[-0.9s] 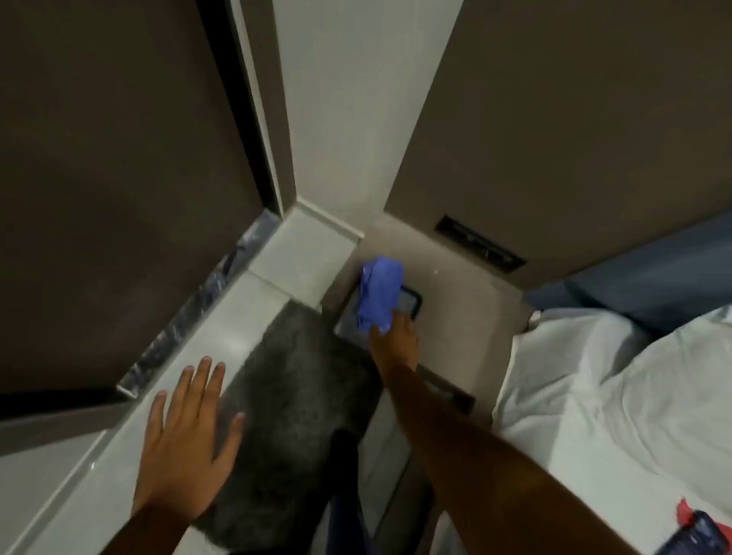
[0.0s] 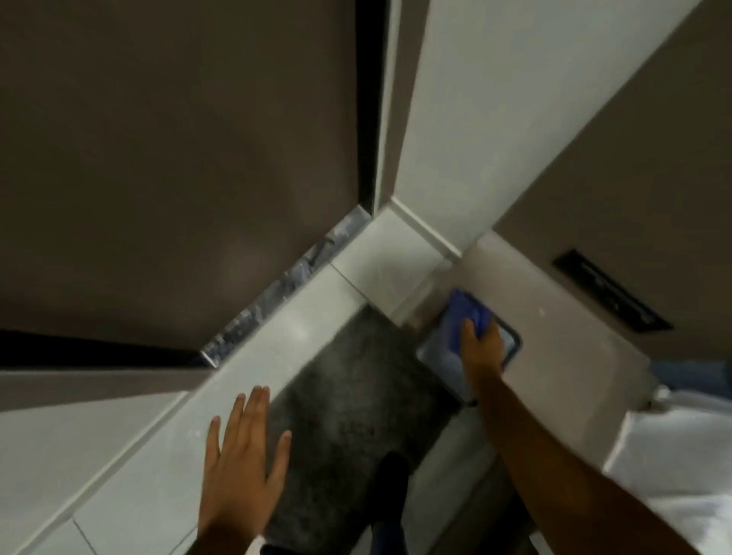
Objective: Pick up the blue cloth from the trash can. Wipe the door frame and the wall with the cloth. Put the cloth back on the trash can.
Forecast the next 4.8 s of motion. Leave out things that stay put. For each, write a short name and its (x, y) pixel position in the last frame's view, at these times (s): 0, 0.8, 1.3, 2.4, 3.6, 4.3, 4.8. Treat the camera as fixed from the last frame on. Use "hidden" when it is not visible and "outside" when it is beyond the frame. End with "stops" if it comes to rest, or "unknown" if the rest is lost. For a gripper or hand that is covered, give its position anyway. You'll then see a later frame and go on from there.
blue cloth: (467, 317) hidden hidden hidden hidden hidden (417, 457)

